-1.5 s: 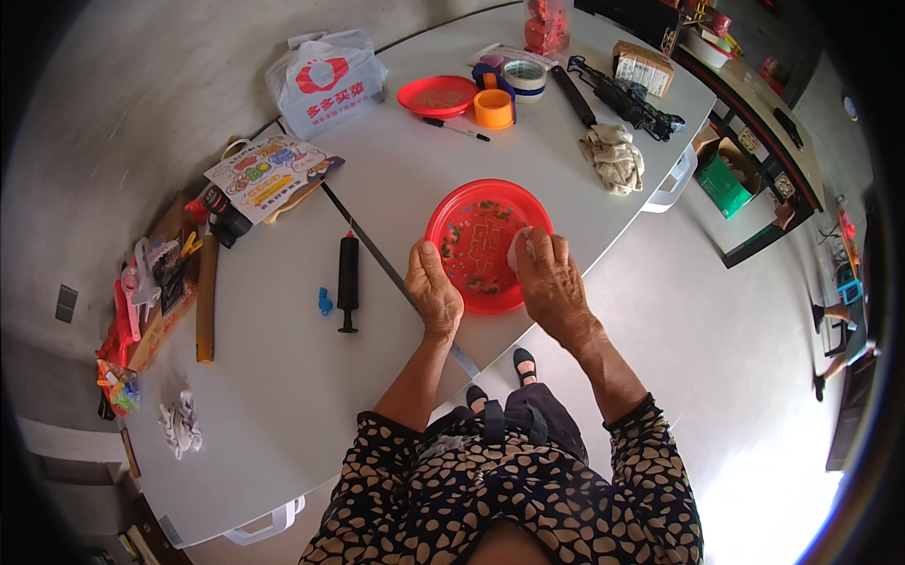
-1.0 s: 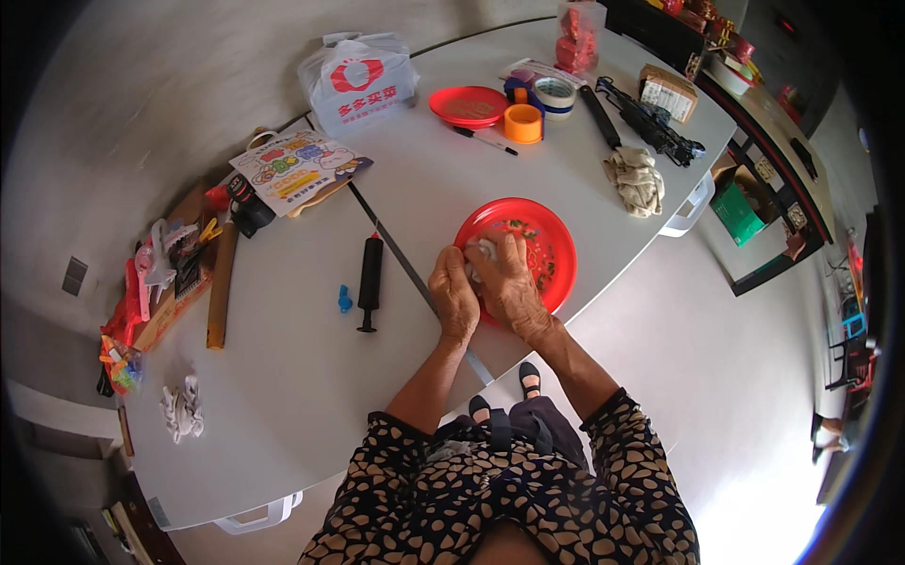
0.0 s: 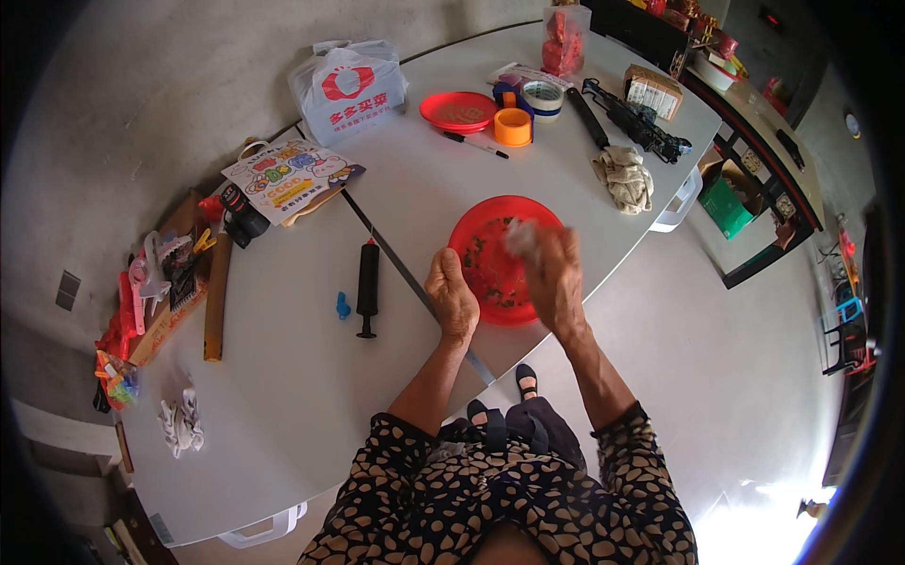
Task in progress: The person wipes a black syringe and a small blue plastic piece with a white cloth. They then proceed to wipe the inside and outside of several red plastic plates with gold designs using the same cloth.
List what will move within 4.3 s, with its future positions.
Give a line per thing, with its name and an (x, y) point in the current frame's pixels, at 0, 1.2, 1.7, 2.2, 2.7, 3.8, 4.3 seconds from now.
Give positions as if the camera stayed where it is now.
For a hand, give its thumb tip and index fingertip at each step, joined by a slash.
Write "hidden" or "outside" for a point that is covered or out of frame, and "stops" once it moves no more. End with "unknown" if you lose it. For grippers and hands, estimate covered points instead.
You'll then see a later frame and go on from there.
red plate with green and gold pattern: (506, 260) (507, 250) (530, 218) (486, 207) (472, 213) stops
small white cloth: (520, 239) (517, 277) (494, 262) (527, 292) (512, 287) (449, 261) (474, 213)
black syringe-like pump: (368, 282) (368, 282) (368, 282) (368, 282) (369, 265) (436, 257) (461, 252)
left hand: (448, 250)/(465, 266) (441, 256)/(452, 256) (454, 246)/(464, 243) (422, 224)/(413, 223) (385, 269)/(359, 257) (419, 250)/(440, 239) (463, 247)/(460, 228)
right hand: (521, 266)/(517, 239) (522, 278)/(528, 273) (508, 266)/(491, 255) (541, 291)/(526, 280) (525, 288)/(511, 272) (464, 274)/(448, 251) (487, 234)/(477, 203)

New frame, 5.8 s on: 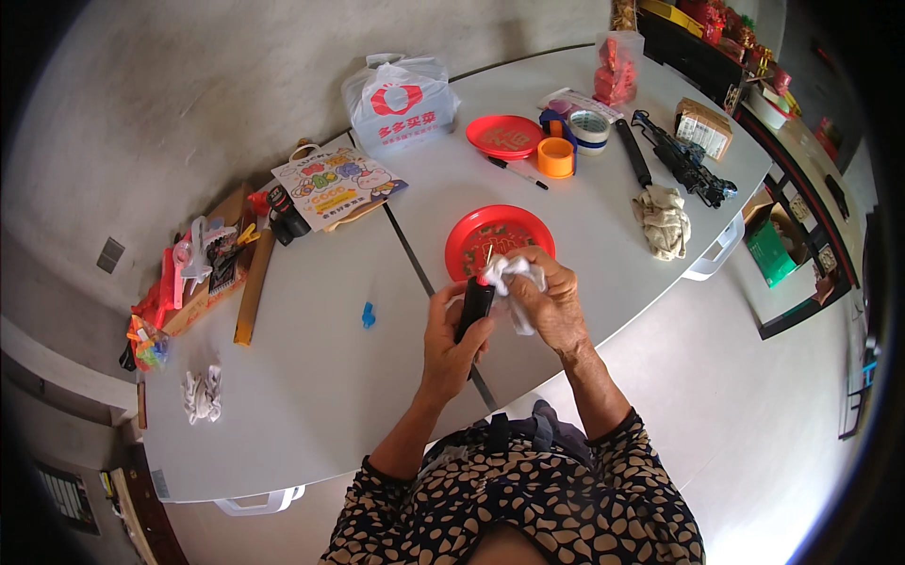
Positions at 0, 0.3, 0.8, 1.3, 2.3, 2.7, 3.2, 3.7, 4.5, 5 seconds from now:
small white cloth: (515, 280) (482, 273) (516, 332) (579, 286) (561, 289) (563, 284) (563, 291) (565, 307) (630, 262) (594, 247)
black syringe-like pump: (475, 309) (459, 299) (456, 278) (507, 224) (496, 238) stops
small blue plastic piece: (368, 315) (368, 315) (368, 315) (368, 315) (362, 320) (459, 253) hidden hidden (478, 259) (478, 259)
black and white marker pen: (518, 172) (518, 172) (518, 172) (518, 172) (518, 172) (518, 172) (518, 172) (515, 182) (582, 235) (571, 307)
left hand: (483, 316)/(475, 288) (440, 288)/(454, 268) (445, 263)/(454, 257) (526, 227)/(484, 209) (380, 309)/(373, 307) (476, 240)/(464, 243) (501, 224)/(496, 209) (519, 192)/(521, 187) (576, 227)/(579, 217) (564, 289)/(569, 288)
right hand: (513, 275)/(509, 255) (477, 285)/(473, 265) (518, 335)/(509, 321) (582, 296)/(576, 275) (579, 295)/(566, 281) (576, 294)/(568, 278) (574, 301)/(567, 284) (575, 314)/(566, 297) (623, 270)/(632, 246) (594, 257)/(595, 238)

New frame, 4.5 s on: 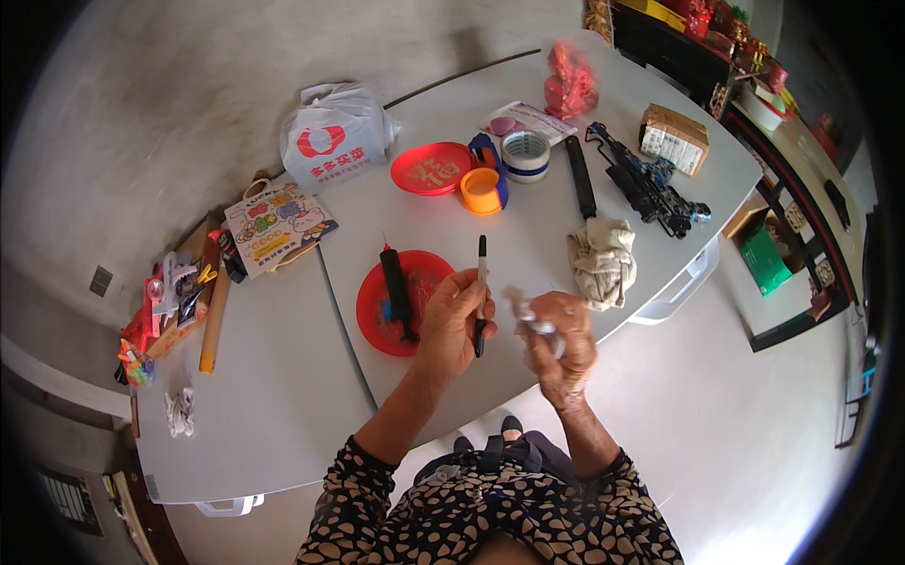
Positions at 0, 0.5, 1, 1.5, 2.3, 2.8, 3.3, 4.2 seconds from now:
small white cloth: (534, 325) (490, 309) (485, 369) (462, 370) (471, 365) (415, 398) (464, 391) (470, 382)
black and white marker pen: (481, 294) (458, 372) (460, 385) (456, 370) hidden hidden (407, 389) (391, 373)
left hand: (475, 283)/(484, 270) (454, 353)/(462, 350) (439, 388)/(443, 378) (433, 394)/(439, 396) (422, 394)/(429, 413) (414, 403)/(416, 391) (407, 394)/(402, 376) (388, 383)/(401, 384)
right hand: (528, 331)/(534, 308) (489, 319)/(491, 299) (470, 365)/(478, 352) (449, 372)/(478, 342) (459, 364)/(462, 351) (423, 410)/(407, 383) (461, 402)/(456, 379) (455, 390)/(461, 364)

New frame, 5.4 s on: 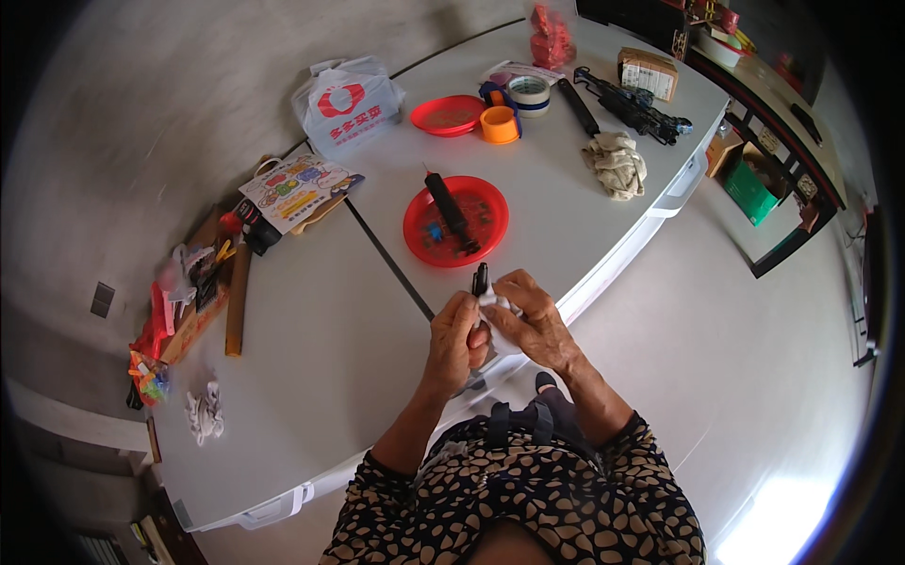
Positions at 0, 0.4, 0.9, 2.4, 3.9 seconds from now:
small white cloth: (495, 304) (519, 292) (503, 304) (463, 266) (446, 308)
black and white marker pen: (479, 290) (494, 307) (482, 314) hidden (428, 307)
left hand: (468, 297)/(480, 319) (487, 315)/(491, 327) (483, 324)/(472, 316) (443, 293)/(455, 294) (408, 290)/(433, 275)
right hand: (491, 310)/(484, 293) (511, 282)/(497, 274) (496, 308)/(487, 294) (459, 296)/(467, 269) (435, 325)/(442, 289)

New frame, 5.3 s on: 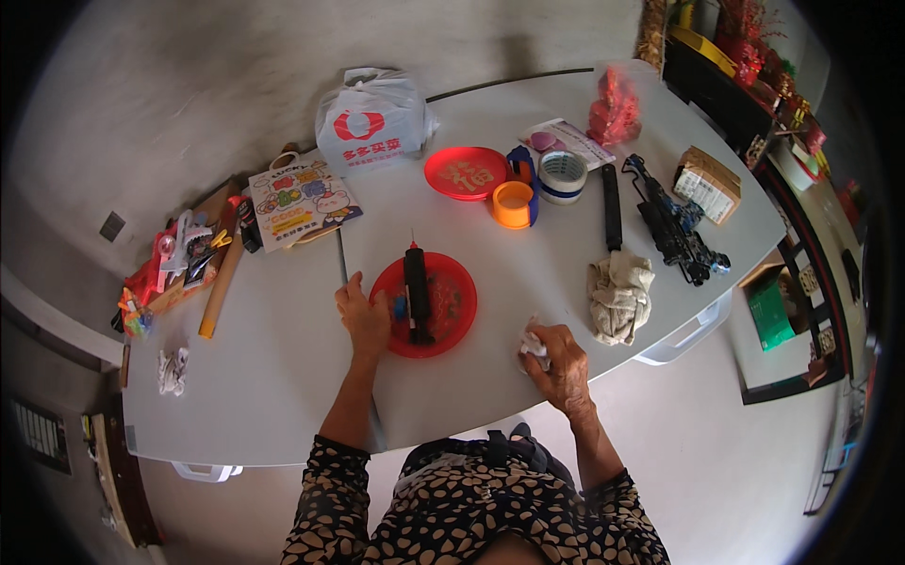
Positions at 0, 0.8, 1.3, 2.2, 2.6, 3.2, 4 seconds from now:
small white cloth: (533, 345) (521, 354) (519, 355) (621, 347) (600, 306) (640, 354) (464, 442)
red plate with gold character: (467, 172) (461, 180) (431, 174) (530, 295) (532, 296) (553, 301) (553, 301)
stack of red plates: hidden (464, 191) (451, 179) (538, 299) (535, 302) (550, 310) (550, 310)
crumpled beige rag: (619, 295) (619, 295) (619, 295) (619, 295) (622, 283) (625, 331) (428, 449)
left hand: (383, 292)/(360, 276) (443, 182)/(432, 197) (409, 175)/(409, 183) (498, 296)/(482, 275) (507, 273)/(494, 250) (558, 300)/(548, 264) (424, 462)/(422, 419)
right hand: (525, 355)/(533, 331) (516, 371)/(521, 346) (516, 370)/(521, 343) (613, 354)/(621, 330) (596, 321)/(609, 278) (628, 371)/(635, 338) (450, 457)/(427, 421)

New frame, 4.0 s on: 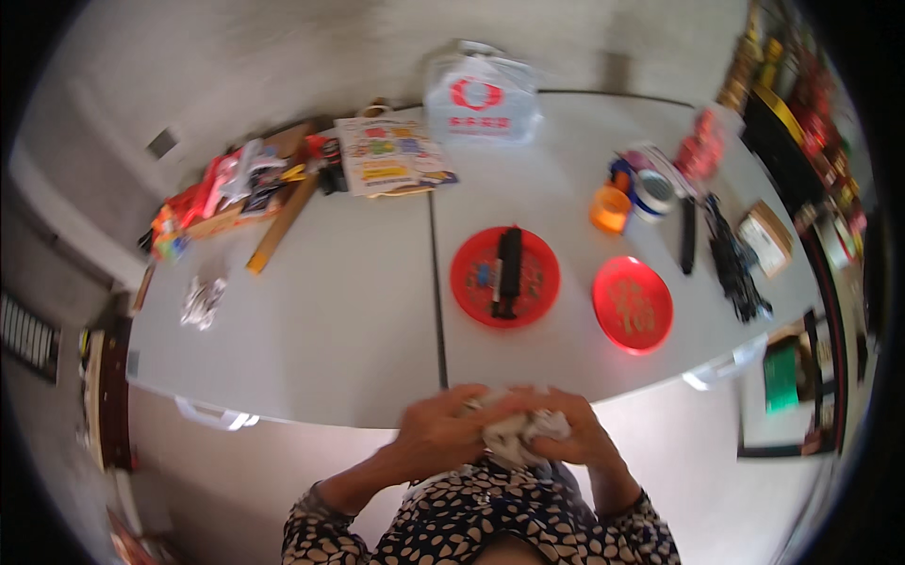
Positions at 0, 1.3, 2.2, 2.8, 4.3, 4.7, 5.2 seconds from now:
small white cloth: (546, 425) (652, 380) (646, 339) (628, 330) (686, 313) (618, 327) (638, 294)
red plate with gold character: (632, 304) (656, 319) (665, 327) (614, 321) (657, 299) (623, 306) (618, 327)
crumpled beige rag: (509, 428) (320, 336) stops
left hand: (491, 442)/(507, 397) (623, 311)/(607, 312) (608, 325)/(628, 319) (570, 305)/(580, 297) (623, 282)/(610, 261) (578, 291)/(592, 282) (577, 311)/(593, 298)
right hand: (526, 440)/(513, 399) (645, 381)/(652, 376) (633, 365)/(643, 346) (623, 346)/(628, 332) (686, 309)/(689, 295) (608, 342)/(620, 314) (631, 313)/(643, 281)

